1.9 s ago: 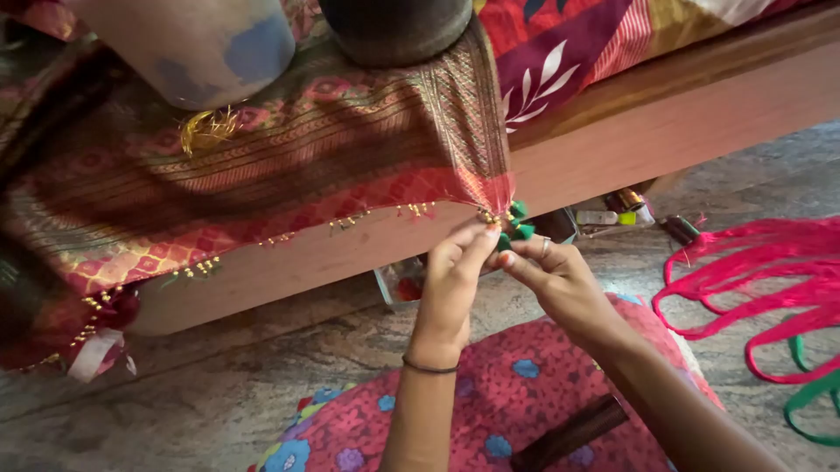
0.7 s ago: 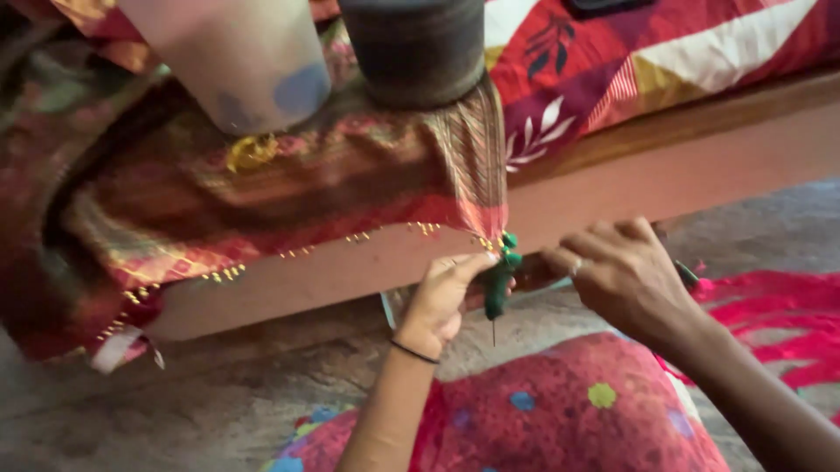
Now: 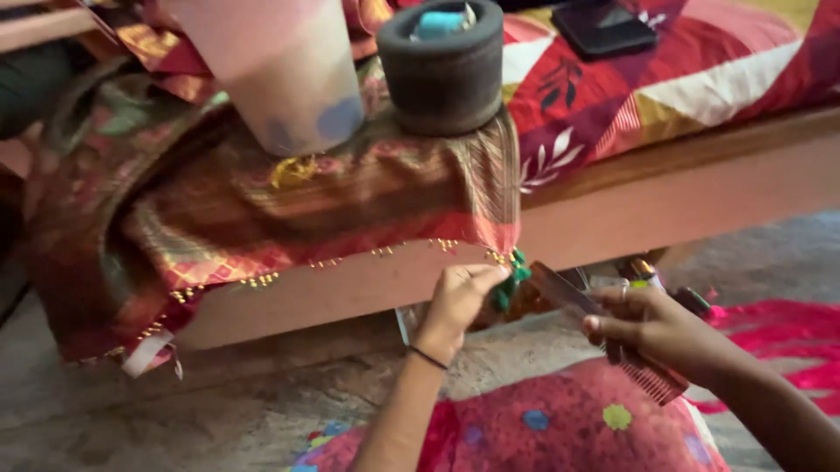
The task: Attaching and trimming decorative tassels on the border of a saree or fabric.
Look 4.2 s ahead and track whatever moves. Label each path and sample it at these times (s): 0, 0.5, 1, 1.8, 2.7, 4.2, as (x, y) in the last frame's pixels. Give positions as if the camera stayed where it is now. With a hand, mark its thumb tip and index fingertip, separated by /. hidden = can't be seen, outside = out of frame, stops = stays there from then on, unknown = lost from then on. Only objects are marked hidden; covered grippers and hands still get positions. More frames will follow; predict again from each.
dark brown comb: (606, 330) (571, 289) (569, 287) (549, 449) (518, 445) (518, 445)
small green silk thread bundle: (505, 291) (510, 296) (509, 297) (501, 296) (517, 272) (519, 255)
left hand: (501, 271)/(511, 274) (514, 270)/(512, 266) (512, 270)/(510, 273) (507, 278)/(516, 290) (500, 265)/(513, 272) (500, 279)/(492, 257)
right hand: (591, 324)/(574, 308) (573, 279)/(554, 290) (570, 274)/(550, 278) (588, 415)/(581, 415) (524, 278)/(506, 289) (302, 136)/(304, 136)

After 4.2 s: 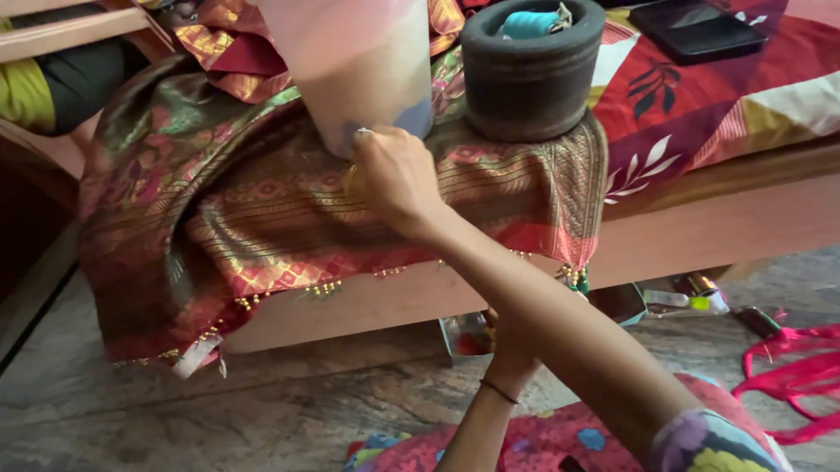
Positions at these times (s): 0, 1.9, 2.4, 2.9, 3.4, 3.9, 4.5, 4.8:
small green silk thread bundle: (579, 286) (559, 297) (555, 306) (550, 327) (536, 311) (523, 306) (526, 298) (527, 298)
thin gold thread strand: (356, 180) hidden hidden (567, 314) (544, 302) (520, 296) (534, 299) (535, 298)
left hand: (556, 311)/(547, 286) (560, 303)/(562, 305) (556, 310)/(560, 316) (556, 314)/(565, 317) (541, 312)/(542, 312) (530, 309)/(526, 302) (528, 303)/(536, 306) (533, 305)/(528, 302)
right hand: (361, 157)/(362, 157) outside outside (576, 312)/(571, 312) (572, 308)/(552, 288) (504, 280)/(506, 275) (558, 307)/(548, 304) (525, 296)/(526, 285)

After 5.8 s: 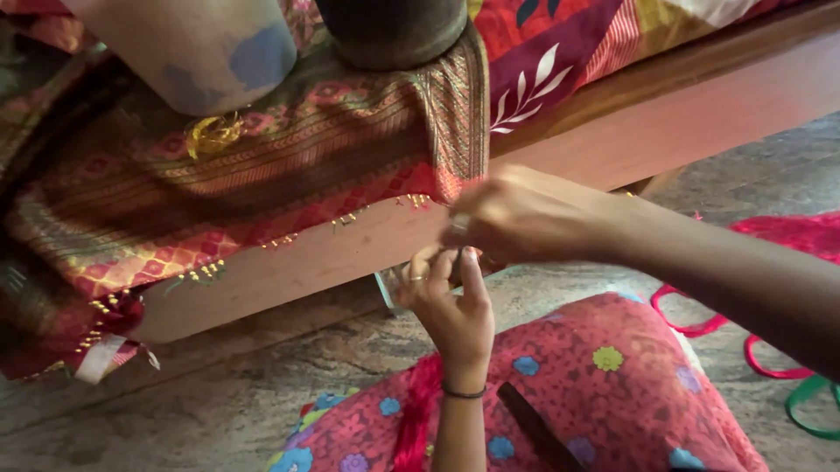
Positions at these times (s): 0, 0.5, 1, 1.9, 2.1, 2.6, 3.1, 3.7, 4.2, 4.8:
small green silk thread bundle: (465, 247) (463, 245) (479, 238) (479, 238) (475, 234) (473, 232) (481, 234) (501, 233) (522, 256) (510, 246)
thin gold thread strand: (470, 246) (467, 243) (503, 213) (477, 243) (472, 236) (472, 238) hidden hidden hidden (499, 230)
left hand: (470, 252)/(468, 253) (468, 252)/(474, 250) (493, 247)/(482, 238) (481, 244)/(486, 252) (479, 241)/(483, 251) (480, 241)/(480, 245) (513, 244)/(506, 225) (490, 232)/(490, 230) (511, 236)/(502, 237) (482, 221)/(479, 225)
right hand: (468, 236)/(455, 237) (489, 243)/(478, 235) (516, 265)/(490, 239) (503, 223)/(500, 228) (505, 222)/(497, 222) (493, 236)/(483, 235) (499, 216)/(492, 212) (509, 249)/(512, 244) (523, 233)/(517, 218) (527, 228)/(526, 229)

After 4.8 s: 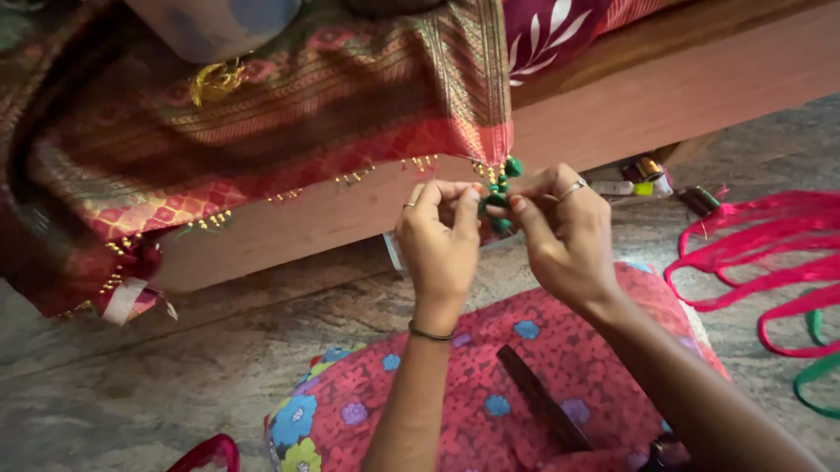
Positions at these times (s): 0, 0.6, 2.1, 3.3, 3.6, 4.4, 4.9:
large black-handled scissors: (669, 456) (669, 456) (669, 456) (669, 456) outside outside (623, 319)
small green silk thread bundle: (499, 216) (513, 214) (495, 213) (493, 191) (501, 195) (492, 216) (488, 211)
thin gold thread strand: (488, 199) (513, 191) (491, 183) (494, 183) (489, 187) (478, 198) (475, 201)
left hand: (472, 190)/(469, 194) (505, 193)/(501, 187) (463, 183)/(463, 191) (497, 205)/(474, 181) (518, 192)/(479, 201) (472, 205)/(472, 206) (462, 204)/(468, 208)
right hand: (517, 198)/(516, 199) (527, 185)/(527, 180) (528, 181)/(530, 177) (596, 309)/(598, 305) outside/(638, 463) outside (656, 386)/(654, 389)

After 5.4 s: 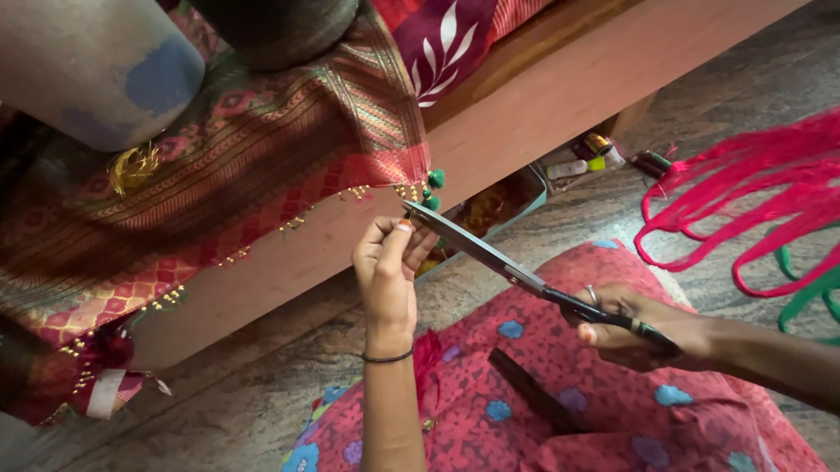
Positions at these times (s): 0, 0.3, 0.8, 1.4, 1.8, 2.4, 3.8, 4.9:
large black-handled scissors: (541, 287) (539, 286) (593, 293) (599, 244) (585, 239) (539, 233) (642, 259) hidden
small green silk thread bundle: (420, 223) (417, 222) (432, 186) (444, 239) (430, 271) (420, 272) (431, 275) (507, 271)
left hand: (400, 222)/(406, 230) (403, 223)/(408, 231) (440, 191)/(432, 171) (437, 216)/(453, 214) (430, 243)/(451, 242) (425, 245)/(444, 240) (433, 235)/(448, 232) (400, 266)/(404, 260)
right hand: (583, 332)/(599, 333) (578, 331)/(596, 333) (632, 345)/(645, 338) (646, 310)/(679, 281) (652, 296)/(663, 243) (601, 282)/(595, 221) (678, 312)/(692, 283) (519, 301)/(521, 313)

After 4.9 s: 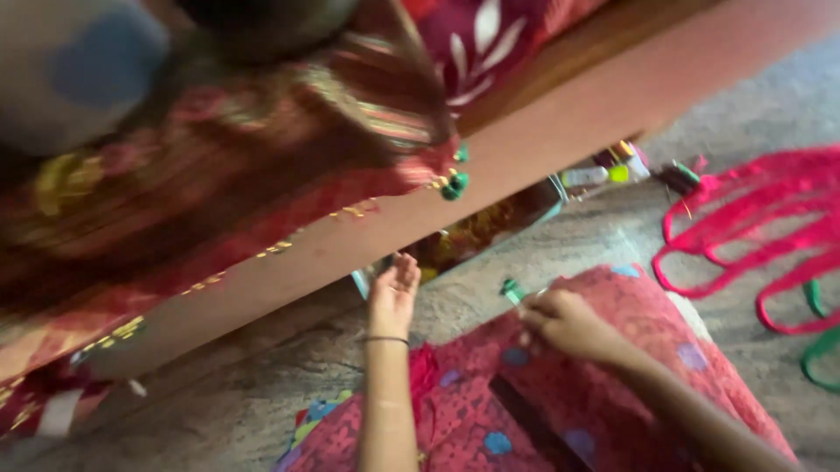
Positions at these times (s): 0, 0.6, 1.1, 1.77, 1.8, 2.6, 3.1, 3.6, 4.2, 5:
small green silk thread bundle: (513, 292) (739, 354) (756, 400) stops
left hand: (394, 263)/(398, 256) (408, 230)/(406, 246) (400, 208)/(430, 187) (457, 226)/(466, 189) (456, 219)/(467, 188) (455, 215)/(468, 202) (462, 210)/(474, 200) (489, 192)/(466, 216) (412, 199)/(443, 183) (478, 202)/(473, 178)
right hand: (521, 314)/(522, 326) (755, 385)/(761, 388) (705, 324)/(722, 319) (649, 348)/(657, 337) (650, 350)/(657, 340) (480, 184)/(468, 189) (477, 185)/(475, 183) (495, 179)/(486, 164) (503, 179)/(507, 172) (731, 374)/(729, 369)

